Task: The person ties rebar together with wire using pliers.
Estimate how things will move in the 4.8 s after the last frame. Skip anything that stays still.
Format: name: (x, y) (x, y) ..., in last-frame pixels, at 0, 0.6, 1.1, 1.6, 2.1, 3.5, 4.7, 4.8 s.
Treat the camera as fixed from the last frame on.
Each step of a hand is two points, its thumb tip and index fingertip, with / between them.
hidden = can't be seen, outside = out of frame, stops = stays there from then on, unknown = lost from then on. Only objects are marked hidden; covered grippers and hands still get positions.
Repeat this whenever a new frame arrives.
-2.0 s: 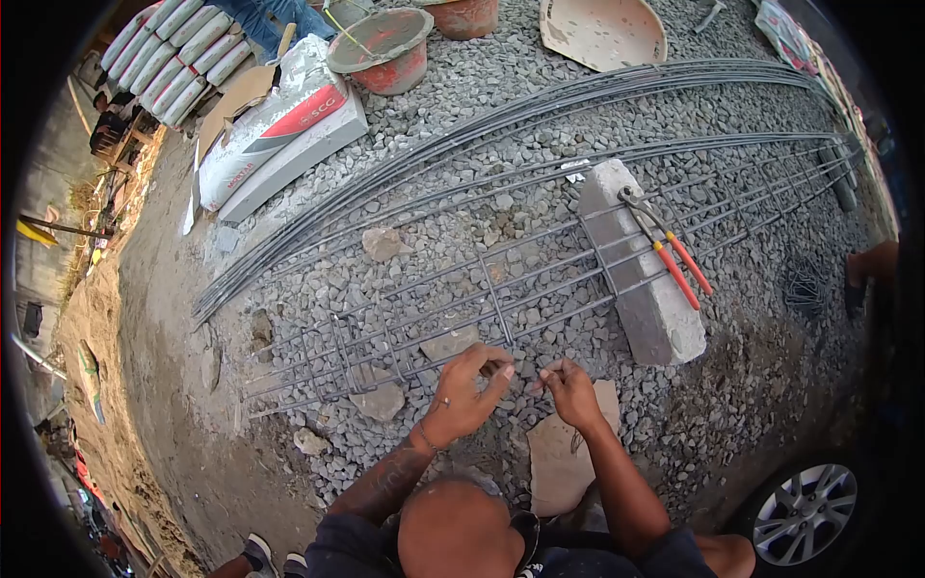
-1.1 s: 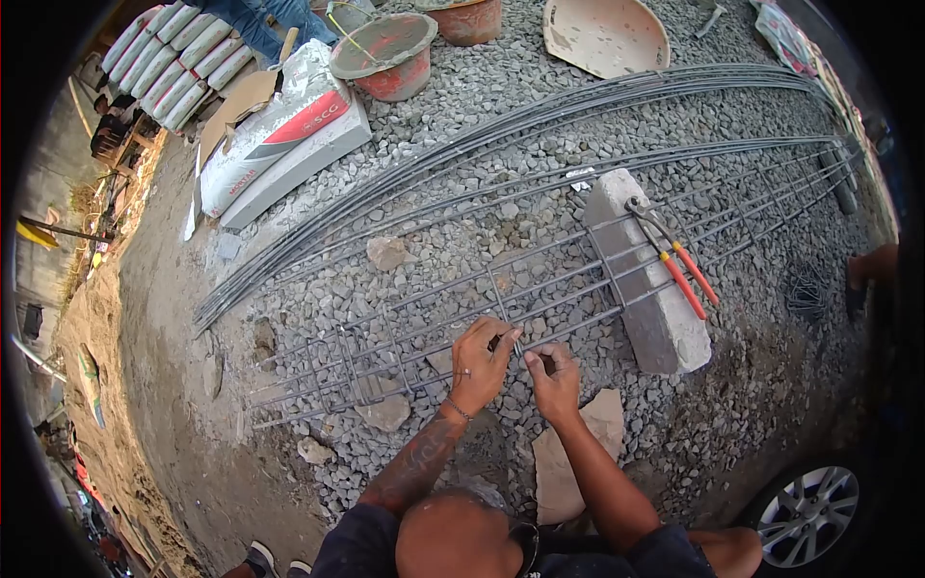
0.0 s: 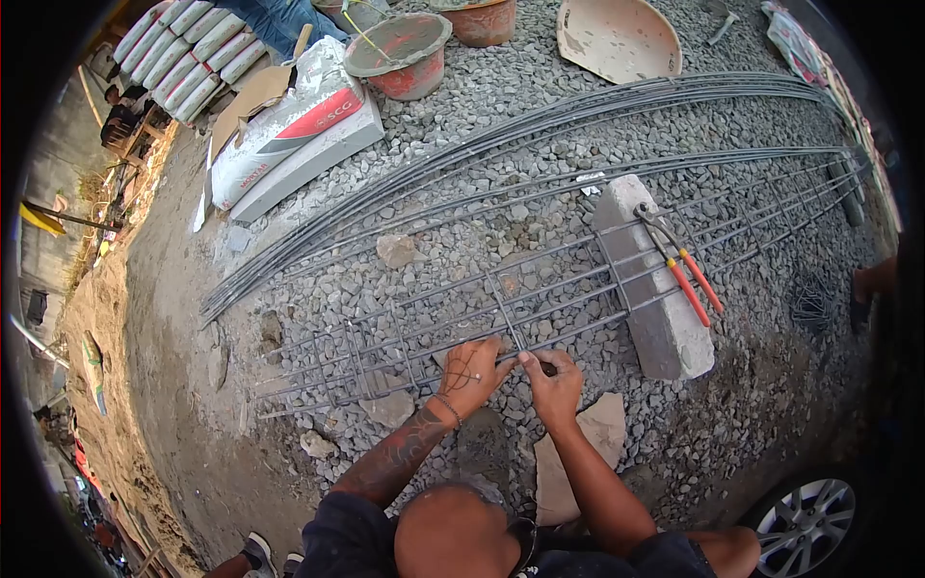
thin dark tie wire: (519, 357) (518, 352) (517, 353) (517, 355) (519, 355) (521, 353) (530, 368) (565, 435)
left hand: (514, 361)/(500, 352) (510, 344)/(514, 357) (507, 343)/(500, 343) (510, 356)/(504, 347) (512, 361)/(509, 347) (511, 352)/(508, 345) (519, 364)/(518, 354) (520, 367)/(519, 358)
right hand: (525, 357)/(530, 356) (522, 353)/(529, 358) (523, 352)/(530, 357) (523, 354)/(528, 355) (526, 354)/(529, 359) (527, 347)/(533, 359) (533, 373)/(536, 362) (537, 375)/(535, 368)

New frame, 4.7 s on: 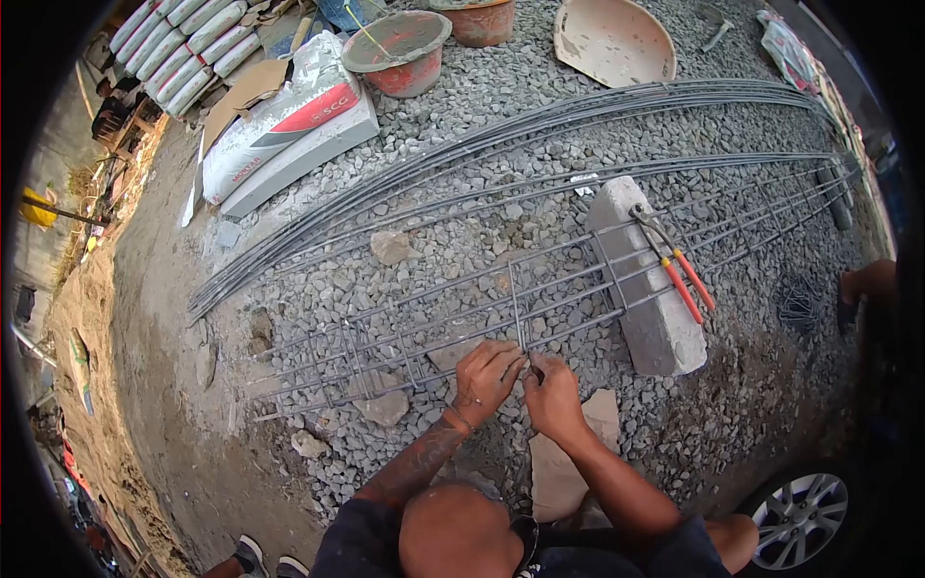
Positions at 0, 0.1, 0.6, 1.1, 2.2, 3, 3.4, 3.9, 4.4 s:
red-handled pliers: (671, 259) (671, 259) (671, 259) (671, 259) (671, 259) (685, 255) (567, 440) (542, 421) (543, 422)
thin dark tie wire: (529, 364) (565, 429) (500, 360) (516, 362) (526, 355) hidden hidden (530, 359) (530, 359)
left hand: (518, 360)/(517, 350) (519, 363)/(518, 354) (511, 360)/(510, 349) (509, 359)/(513, 349) (513, 276)/(501, 260) (508, 276)/(493, 265) stops
right hand: (531, 369)/(534, 358) (537, 371)/(533, 363) (501, 343)/(502, 348) (535, 352)/(520, 360) (519, 353)/(532, 370) (679, 281)/(687, 281) (573, 463)/(569, 464) (543, 448)/(542, 445) (541, 450)/(551, 449)

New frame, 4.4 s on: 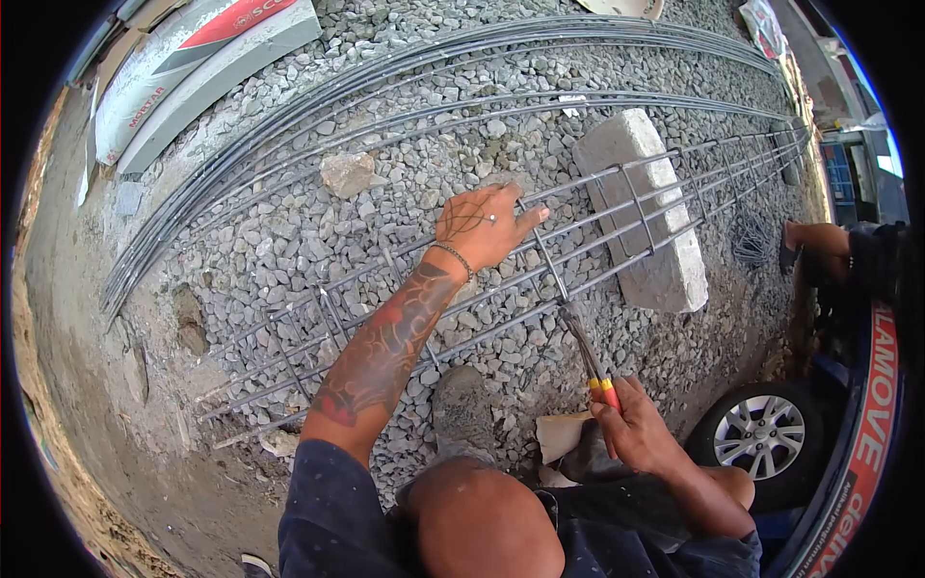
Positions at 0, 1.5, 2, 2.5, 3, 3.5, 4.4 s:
red-handled pliers: (597, 380) (615, 385) (589, 400) (617, 391) (633, 366) (613, 343) (621, 354)
left hand: (545, 214)/(510, 201) (619, 368)/(616, 356) (595, 380)/(601, 371) (616, 371)/(613, 364) (630, 359)/(613, 348) (616, 360)/(632, 329) (621, 328)/(624, 251)
right hand: (598, 409)/(601, 404) (616, 419)/(616, 428) (592, 415)/(571, 400) (612, 418)/(603, 415) (644, 374)/(647, 365) (634, 359)/(639, 349) (641, 370)/(651, 360)

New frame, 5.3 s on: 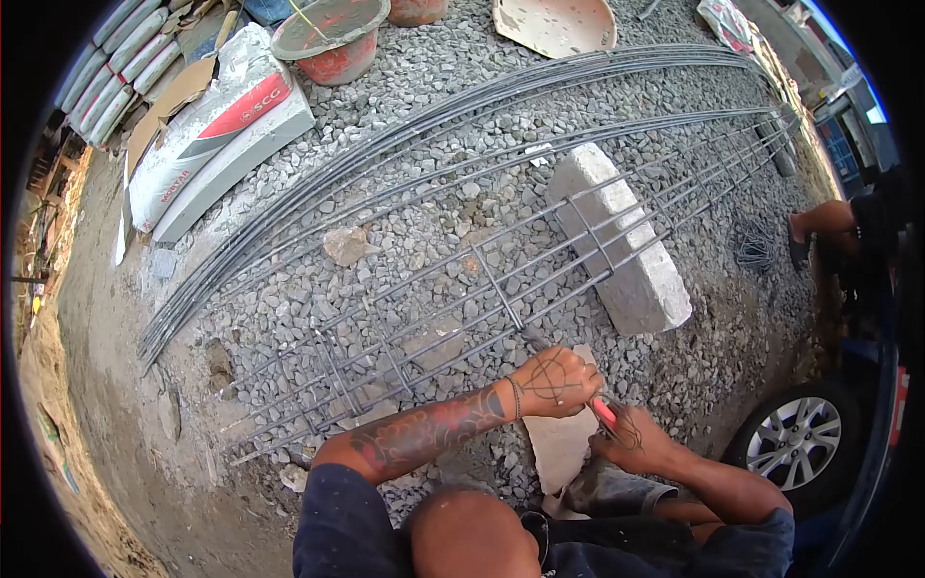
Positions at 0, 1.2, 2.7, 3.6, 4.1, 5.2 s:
red-handled pliers: (594, 402) (580, 411) (612, 409) (551, 348) (540, 337) (540, 337)
thin dark tie wire: (556, 368) (545, 370) (581, 379) (535, 187) (634, 178) (677, 178)
left hand: (583, 391)/(583, 382) (580, 398)/(578, 388) (601, 389)/(598, 385) (498, 234)/(504, 246) (544, 255)/(511, 220) (537, 286)/(514, 258)
right hand: (594, 449)/(602, 427) (594, 440)/(581, 452) (657, 418)/(652, 391) (587, 330)/(591, 302) (623, 197)/(595, 195) (659, 141)/(626, 136)

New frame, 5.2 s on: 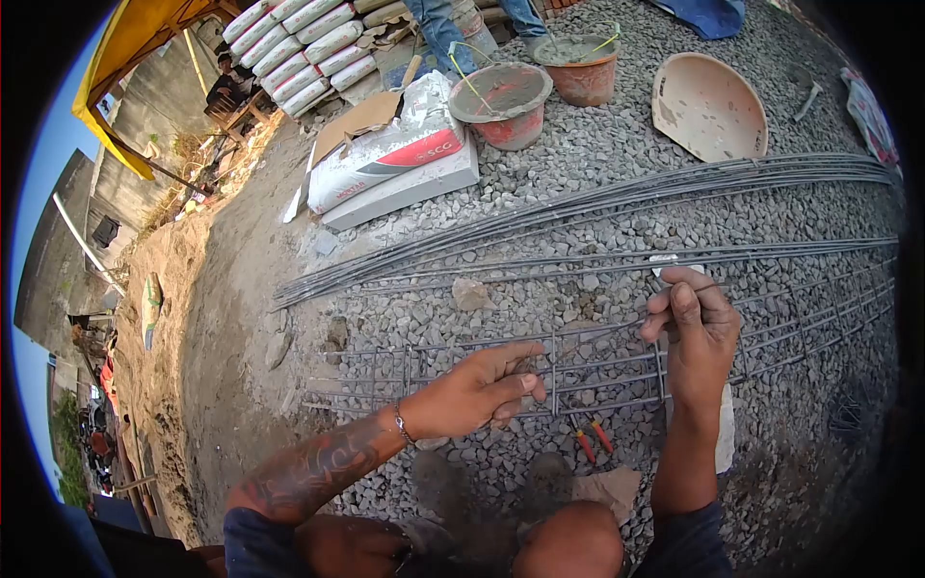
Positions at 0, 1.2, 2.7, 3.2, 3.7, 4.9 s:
thin dark tie wire: (607, 329) (599, 370) (566, 337) (561, 334) (557, 333) (552, 346)
left hand: (536, 380)/(545, 354) (554, 337)/(555, 331) (566, 320)/(564, 326) (562, 313)/(564, 320) (557, 313)/(556, 313) (545, 346)/(534, 346)
right hand: (679, 285)/(658, 274) (624, 385)/(628, 390) (564, 351)/(569, 356) (559, 350)/(567, 356) (555, 351)/(565, 355) (555, 350)/(559, 347)

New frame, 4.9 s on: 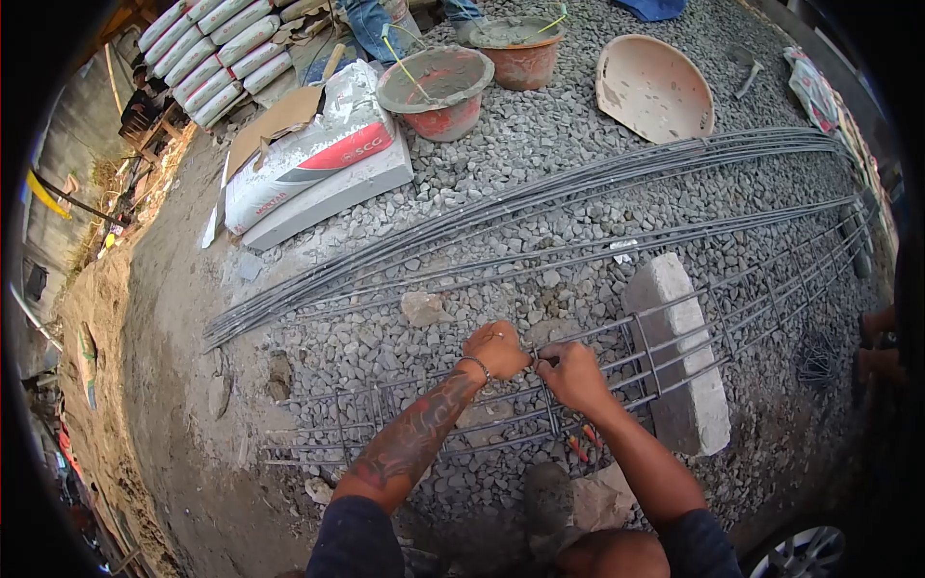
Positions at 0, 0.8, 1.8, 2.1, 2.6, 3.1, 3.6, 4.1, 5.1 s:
red-handled pliers: (578, 438) (578, 438) (578, 438) (578, 438) (578, 438) (578, 438) (578, 438) (578, 438) (596, 442)
thin dark tie wire: (533, 358) (532, 351) (535, 345) (529, 344) (530, 345) (538, 353) (529, 294) (506, 326) (498, 283)
left hand: (524, 359)/(511, 360) (526, 354)/(511, 362) (526, 341)/(524, 342) (524, 341)/(522, 339) (527, 338)/(525, 333) (529, 340)/(526, 334) (529, 346)/(529, 340) (531, 345)/(526, 338) (540, 342)/(529, 342)
right hand: (539, 364)/(541, 359) (545, 349)/(549, 345) (551, 359)/(552, 335) (539, 342)/(539, 340) (540, 353)/(539, 342) (557, 370)/(543, 367) (524, 308)/(535, 316) (513, 326)/(514, 326) (586, 438)/(595, 434)

